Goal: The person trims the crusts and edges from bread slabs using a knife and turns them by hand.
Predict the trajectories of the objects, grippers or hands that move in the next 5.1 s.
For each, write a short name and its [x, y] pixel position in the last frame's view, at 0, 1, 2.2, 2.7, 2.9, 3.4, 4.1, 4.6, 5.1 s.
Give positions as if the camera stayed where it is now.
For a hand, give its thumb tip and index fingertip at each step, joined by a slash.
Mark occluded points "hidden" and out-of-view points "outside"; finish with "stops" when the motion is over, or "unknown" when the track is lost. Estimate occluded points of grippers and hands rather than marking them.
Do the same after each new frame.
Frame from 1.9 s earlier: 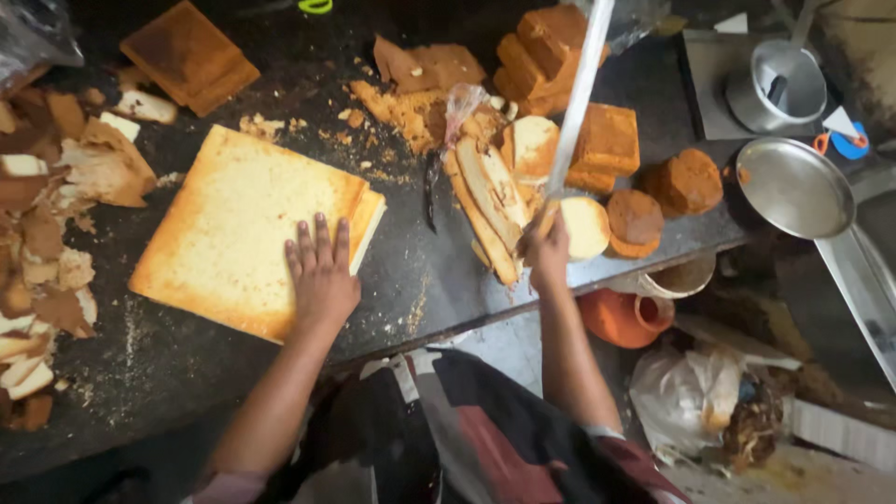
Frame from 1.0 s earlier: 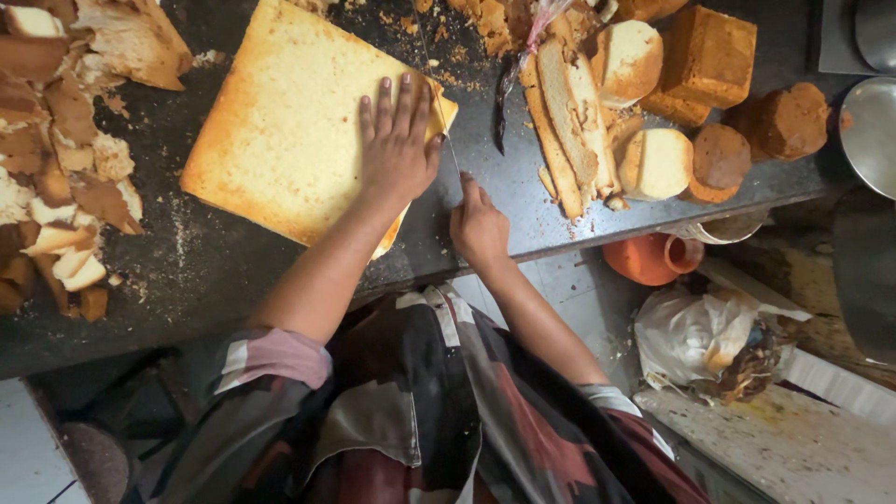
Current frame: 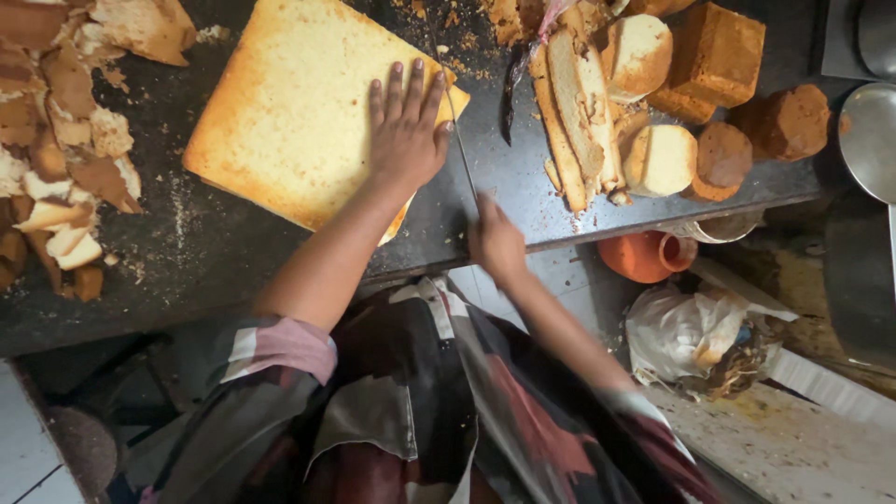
stack of square bread slabs: [322, 112] [334, 127] [358, 146] [312, 160] [312, 162] [325, 159] [327, 151] [324, 158] [297, 161]
long knife with wooden handle: [459, 147] [495, 48] [531, 183] [457, 95] [445, 99] [443, 107] [446, 99] [455, 112] [476, 155]
left hand: [446, 125]/[437, 73] [298, 193]/[221, 202] [277, 79]/[268, 23] [264, 212]/[202, 212] [257, 211]/[194, 212] [252, 190]/[189, 182] [214, 182]/[173, 169] [252, 222]/[206, 205] [352, 199]/[309, 149]
right hand: [479, 223]/[480, 192] [494, 92]/[487, 79] [480, 244]/[489, 227] [453, 103]/[445, 86] [437, 106]/[426, 86] [440, 137]/[433, 119] [445, 138]/[444, 129] [443, 139]/[439, 128] [467, 208]/[468, 195]

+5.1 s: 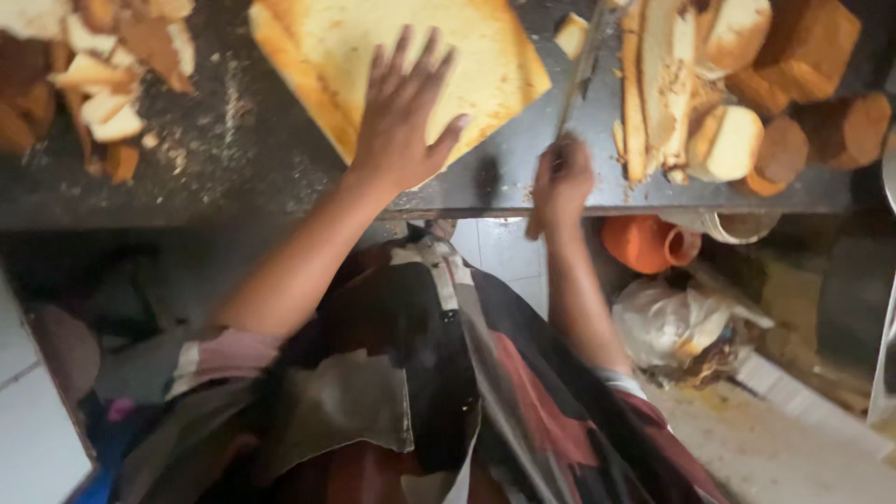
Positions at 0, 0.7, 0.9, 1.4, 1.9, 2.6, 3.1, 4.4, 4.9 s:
stack of square bread slabs: [399, 56] [399, 33] [399, 33] [399, 33] [391, 48] [386, 44] [424, 12] [428, 6] [428, 6]
long knife with wooden handle: [574, 98] [513, 103] [503, 154] [500, 165] [566, 21] stops
left hand: [456, 109]/[430, 40] [517, 99]/[527, 51] [517, 100]/[529, 52] [519, 99]/[529, 49] [310, 80]/[237, 71] [329, 14]/outside [370, 1]/outside [376, 20]/outside [371, 16]/outside
right hand: [553, 152]/[559, 137] [512, 168]/[524, 138] [499, 233]/[508, 202] [499, 241]/[507, 220] outside [455, 122]/[480, 94] outside outside outside

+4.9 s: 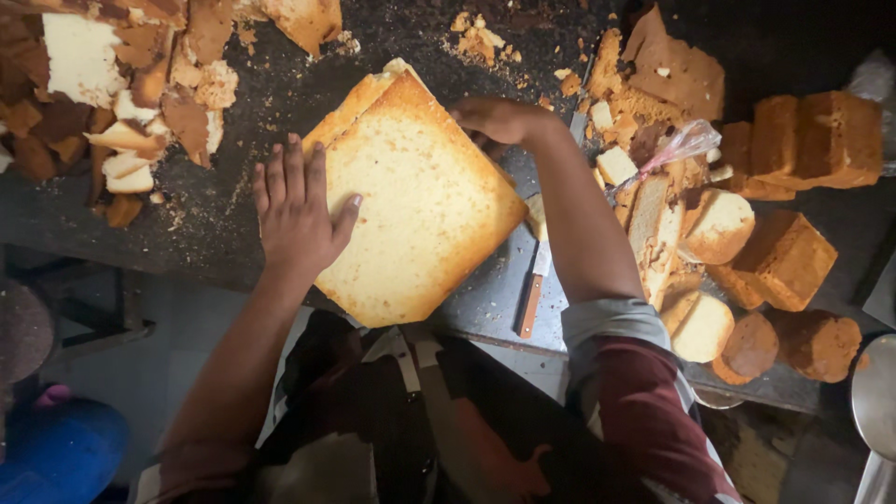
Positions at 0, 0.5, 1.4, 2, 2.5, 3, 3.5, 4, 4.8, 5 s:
stack of square bread slabs: [403, 196] [404, 198] [377, 169] [365, 168] [365, 168] [365, 168] [365, 168] [365, 168] [372, 184] [370, 180]
long knife with wooden handle: [559, 196] [559, 196] [559, 196] [544, 183] [549, 229] [472, 233] [469, 241] [472, 272] [516, 192] [516, 192]
left hand: [354, 196]/[316, 145] [444, 90]/[411, 85] [442, 80]/[415, 67] [480, 209]/[486, 151] [488, 195]/[481, 160] [471, 190]/[465, 148] [474, 196]/[468, 151] [480, 194]/[473, 150] [316, 261]/[271, 244] [315, 245]/[287, 224]
right hand: [454, 117]/[449, 114] [471, 115]/[470, 122] [506, 133]/[506, 155] [515, 283]/[535, 262] [510, 289]/[534, 275] [448, 318]/[474, 290] [445, 312]/[471, 282] [452, 355]/[476, 329] [393, 134]/[403, 97] [383, 135]/[424, 87]

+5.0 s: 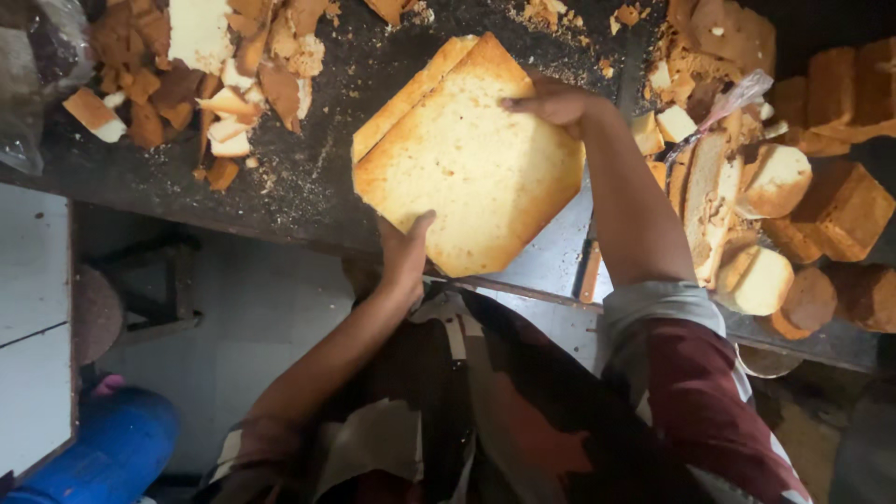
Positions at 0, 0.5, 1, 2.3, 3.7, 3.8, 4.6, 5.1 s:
stack of square bread slabs: [466, 157] [465, 166] [443, 135] [425, 158] [459, 174] [461, 176] [466, 154] [444, 171]
long knife with wooden handle: [613, 154] [613, 154] [613, 154] [527, 241] [587, 213] [587, 213] [587, 213] [578, 214]
left hand: [431, 214]/[397, 195] [405, 177]/[386, 150] [412, 96]/[418, 43] [522, 200]/[534, 161] [436, 122]/[425, 59] [441, 121]/[425, 60] [395, 132]/[329, 77] [491, 94]/[467, 24]
right hand: [497, 109]/[529, 64] [524, 155]/[568, 150] [510, 213]/[528, 211] [512, 309]/[527, 280] [525, 238]/[547, 231] [517, 222]/[540, 220] [545, 157]/[559, 136] [534, 272]/[565, 248]

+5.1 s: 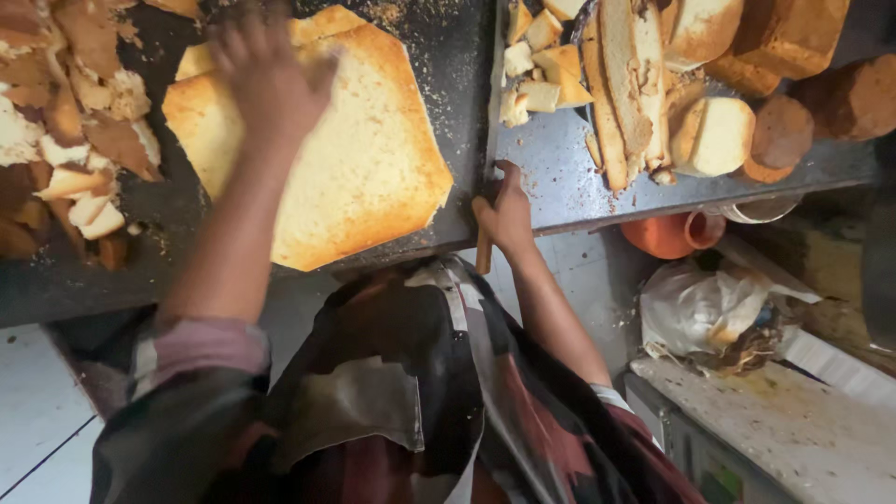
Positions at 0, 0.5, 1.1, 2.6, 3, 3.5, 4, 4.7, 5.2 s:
stack of square bread slabs: [308, 140] [308, 140] [308, 140] [295, 167] [299, 173] [263, 161] [260, 180] stops
long knife with wooden handle: [493, 126] [479, 136] [439, 156] [430, 126] [430, 126] [430, 126] [430, 126] [421, 177] [395, 217]
left hand: [340, 49]/outside [450, 232]/[437, 211] [396, 112]/[355, 67] [216, 134]/[186, 114] [259, 107]/[205, 56] [150, 178]/[45, 160] [235, 249]/[166, 229] [301, 290]/[302, 245] [380, 231]/[369, 157]
right hand: [481, 202]/[499, 165] [493, 205]/[497, 179] [483, 207]/[468, 182] [383, 175]/[388, 130] [356, 256]/[388, 210] [436, 156]/[443, 136] [396, 141]/[373, 127] [451, 222]/[451, 204] [433, 268]/[428, 243]

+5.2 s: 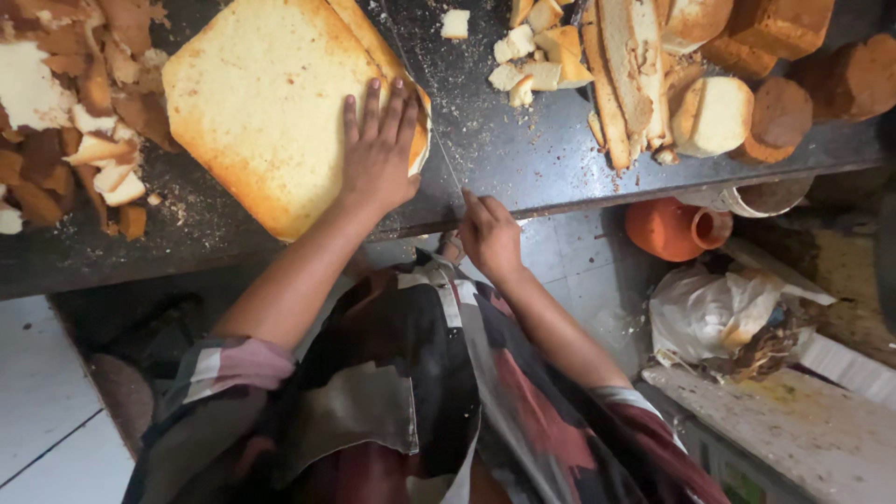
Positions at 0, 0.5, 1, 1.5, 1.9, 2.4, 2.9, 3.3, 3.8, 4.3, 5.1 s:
stack of square bread slabs: [294, 109] [294, 109] [294, 109] [294, 109] [293, 94] [338, 80] [335, 106] [341, 110] [352, 106] [344, 88] [309, 65]
long knife with wooden handle: [440, 143] [447, 162] [454, 179] [471, 41] stops
left hand: [413, 180]/[409, 96] [411, 175]/[410, 92] [415, 175]/[410, 92] [237, 172]/[148, 171] [246, 151]/[196, 119] [160, 144]/[155, 153] [278, 221]/[292, 220] [280, 209]/[278, 217] [278, 200]/[282, 194] [311, 182]/[288, 194] [365, 146]/[296, 185]
right hand: [468, 218]/[465, 191] [473, 229]/[470, 204] [485, 258]/[483, 240] [427, 65]/[418, 44] [398, 105]/[400, 67] [474, 96]/[493, 71] [452, 81]/[457, 58] [432, 230]/[422, 225] [437, 212]/[429, 207] [447, 126]/[446, 96] outside

